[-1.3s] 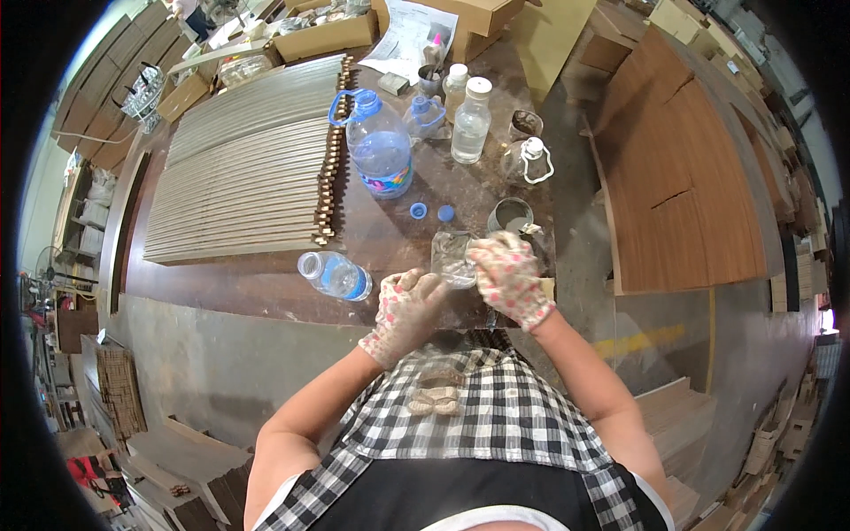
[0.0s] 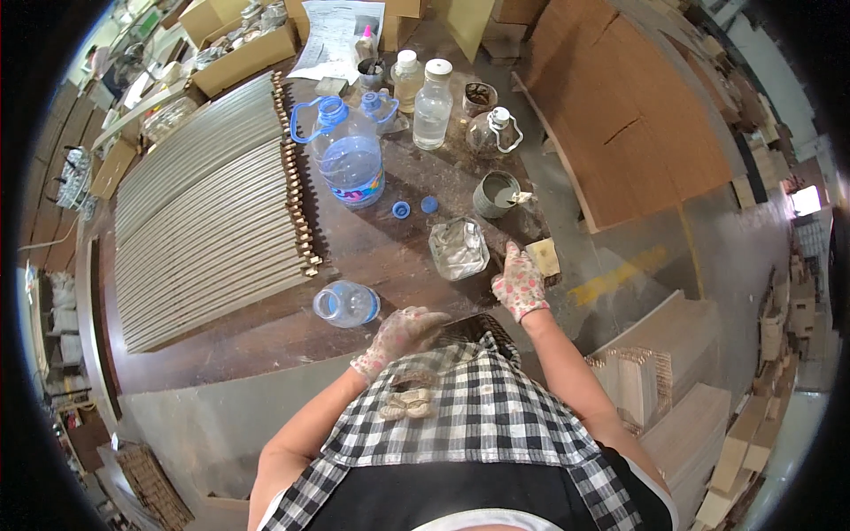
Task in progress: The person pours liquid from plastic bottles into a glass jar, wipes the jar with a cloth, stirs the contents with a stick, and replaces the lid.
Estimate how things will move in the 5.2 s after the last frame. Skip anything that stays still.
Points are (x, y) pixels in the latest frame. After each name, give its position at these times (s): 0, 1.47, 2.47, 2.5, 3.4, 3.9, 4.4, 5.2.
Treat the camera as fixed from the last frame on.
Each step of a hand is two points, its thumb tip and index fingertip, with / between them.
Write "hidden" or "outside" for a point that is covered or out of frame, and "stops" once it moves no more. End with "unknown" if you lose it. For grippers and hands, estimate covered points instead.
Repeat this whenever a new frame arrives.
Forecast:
left hand: (435, 333)/(444, 316) (450, 300)/(461, 273) (447, 294)/(456, 276) (447, 295)/(457, 276) (444, 295)/(458, 277) (446, 295)/(453, 281) (451, 298)/(457, 281) (442, 287)/(447, 275)
right hand: (503, 273)/(513, 244) (485, 260)/(480, 253) (479, 241)/(470, 230) (472, 241)/(463, 229) (468, 257)/(466, 253) (483, 268)/(478, 264) (490, 264)/(485, 256) (474, 260)/(468, 255)

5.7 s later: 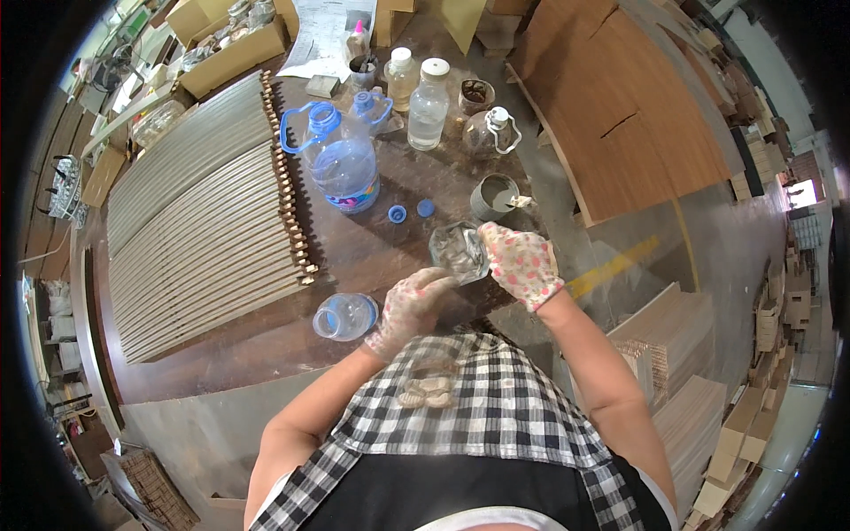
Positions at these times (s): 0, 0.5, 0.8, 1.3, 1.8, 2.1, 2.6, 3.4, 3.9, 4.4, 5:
flat metal scraper blade: (474, 244) (476, 256) (479, 254) (464, 235) (460, 243) (460, 246) (459, 253) (465, 263) (481, 254) (471, 250) (472, 244)
left hand: (448, 299)/(453, 279) (451, 298)/(456, 283) (456, 298)/(455, 286) (452, 296)/(457, 282) (440, 291)/(443, 277) (433, 270)/(417, 244) (442, 267)/(420, 234) (452, 269)/(430, 236) (449, 268)/(424, 236) (444, 269)/(419, 234) (412, 329)/(418, 315)
right hand: (488, 245)/(487, 241) (489, 254)/(487, 251) (492, 252)/(491, 249) (479, 240)/(476, 236) (478, 255)/(472, 246) (475, 252)/(470, 247) (478, 267)/(473, 262) (479, 255)/(473, 247) (493, 240)/(489, 235) (481, 231)/(476, 225) (489, 250)/(485, 247)

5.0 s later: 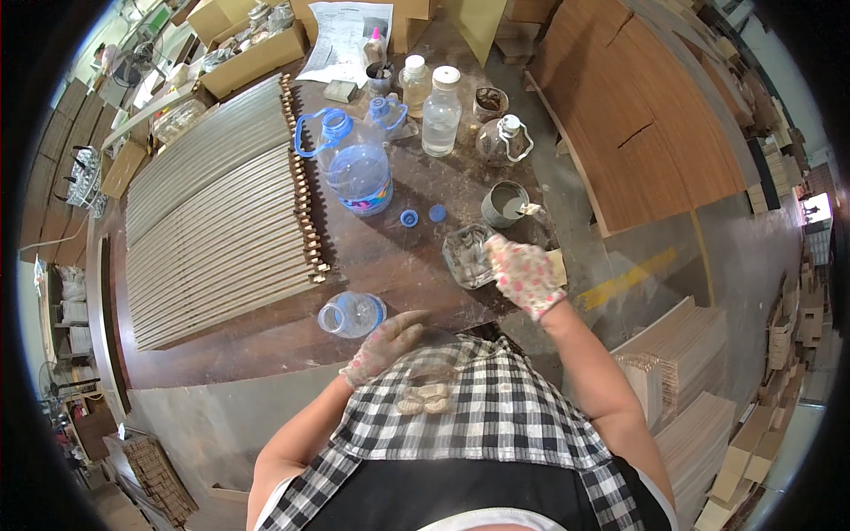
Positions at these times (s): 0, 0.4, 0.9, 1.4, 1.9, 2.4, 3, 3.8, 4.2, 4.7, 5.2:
flat metal scraper blade: (481, 250) (483, 248) (475, 247) (431, 218) hidden hidden hidden hidden hidden hidden hidden
large clear jar: hidden hidden hidden hidden hidden hidden hidden hidden hidden (250, 440) (206, 472)
white lid with loop handle: hidden hidden hidden hidden hidden hidden hidden hidden hidden (245, 432) (203, 466)
left hand: (419, 330)/(426, 317) (392, 350)/(401, 340) (368, 356)/(379, 345) (344, 347)/(352, 349) (336, 374)/(346, 374) (277, 388)/(310, 362) (259, 422)/(267, 411) (311, 457)/(306, 448) (293, 442)/(292, 433) (242, 413)/(243, 399) (210, 419)/(234, 408)
right hand: (497, 256)/(494, 253) (501, 257)/(500, 252) (497, 242)/(497, 236) (470, 214)/(472, 210) (441, 192)/(439, 190) (434, 279)/(425, 267) (298, 405)/(294, 395) (289, 316)/(292, 296) (288, 334)/(288, 316) (216, 447)/(207, 424) (185, 486)/(163, 473)

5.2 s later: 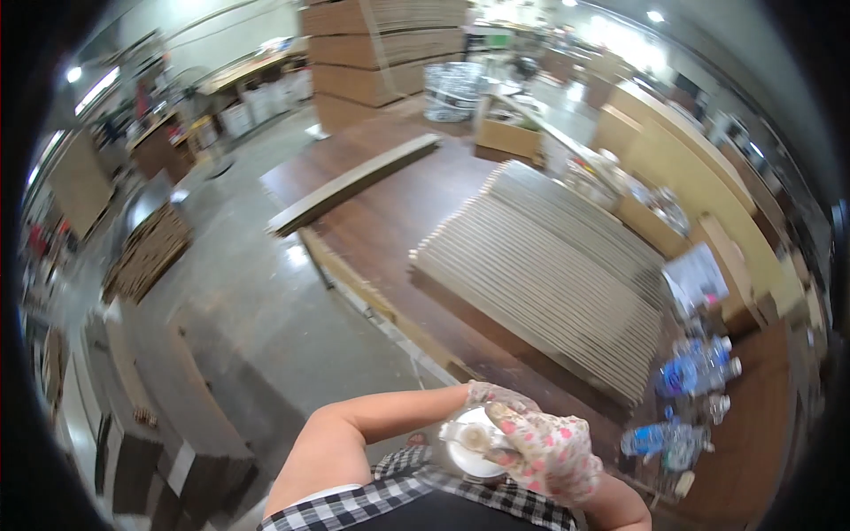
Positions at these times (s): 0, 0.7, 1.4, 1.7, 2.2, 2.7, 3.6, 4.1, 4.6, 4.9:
large clear jar: (465, 449) (495, 460) (539, 427) (556, 413) (575, 385) stops
white lid with loop handle: (474, 442) (567, 453) (603, 420) (616, 407) (605, 380) (582, 385) (603, 371) (601, 374) (641, 417) (587, 423)
left hand: (535, 417)/(553, 428) (568, 450)/(570, 456) (591, 442)/(590, 450) (603, 426)/(603, 437) (626, 388)/(625, 403) (628, 328)/(628, 356) (617, 335)/(619, 355) (603, 324)/(610, 339) (585, 316)/(597, 324) (571, 325)/(586, 328)
right hand: (493, 455)/(496, 421) (583, 475)/(591, 455) (608, 413)/(608, 373) (615, 442)/(619, 428) (605, 398)/(614, 380) (617, 411)/(627, 391) (625, 392)/(639, 373) (623, 397)/(635, 377) (655, 441)/(648, 434) (599, 445)/(597, 441)

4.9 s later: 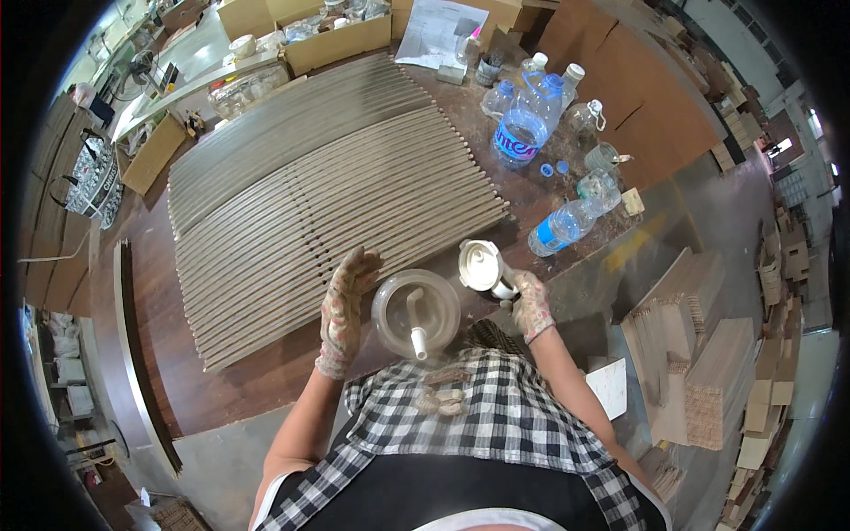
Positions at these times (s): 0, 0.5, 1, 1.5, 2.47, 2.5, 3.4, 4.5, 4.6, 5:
large clear jar: (416, 313) (419, 313) (431, 332) (434, 338) (434, 334) (434, 334) (452, 354) (585, 330) (585, 318) (591, 315)
straw with white tip: (417, 335) (417, 339) (434, 382) (442, 398) (438, 390) (438, 390) (455, 400) (570, 354) (572, 341) (709, 284)
right hand: (513, 273)/(507, 271) (440, 364)/(452, 273) (448, 373)/(466, 293) (445, 369)/(459, 299) (444, 360)/(453, 298) (444, 360)/(453, 299) (483, 312)/(464, 281) (610, 309)/(577, 296) (609, 305)/(578, 293) (613, 305)/(584, 297)

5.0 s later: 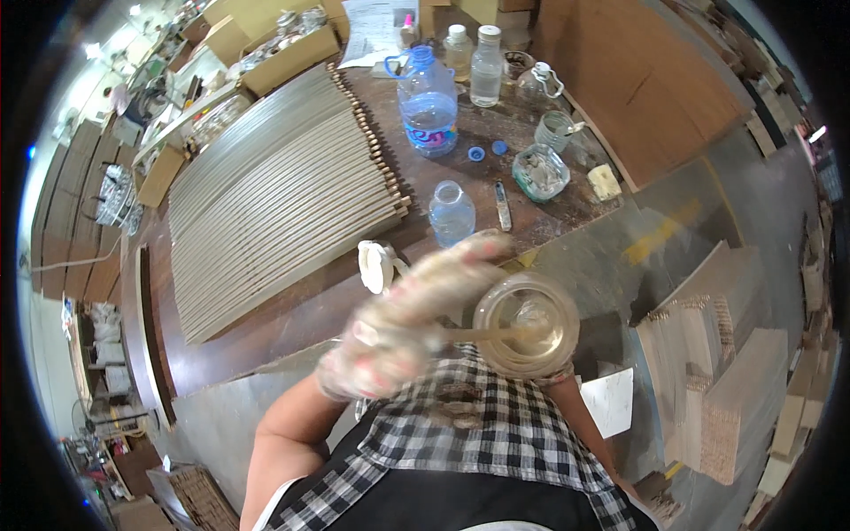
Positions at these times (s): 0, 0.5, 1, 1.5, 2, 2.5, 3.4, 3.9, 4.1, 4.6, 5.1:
large clear jar: (527, 325) (545, 330) (557, 342) (558, 332) (551, 300) (542, 286) (555, 267) (552, 260) stops
straw with white tip: (471, 335) (329, 298) (395, 207) (423, 224) stops
left hand: (420, 370)/(494, 257) (224, 248)/(265, 202) (413, 198)/(421, 198) (432, 206)/(418, 180) (462, 331)/(479, 235) (493, 322)/(499, 232) (503, 306)/(513, 227) (500, 295)/(515, 230) stops
right hand: (549, 317)/(529, 302) (566, 350)/(550, 340) (562, 365)/(550, 354) (563, 378)/(552, 364) (590, 337)/(567, 303) (567, 339)/(577, 316) (627, 319)/(609, 300) (628, 315)/(612, 291) (629, 307)/(618, 285) (630, 305)/(617, 280) (635, 306)/(625, 280)

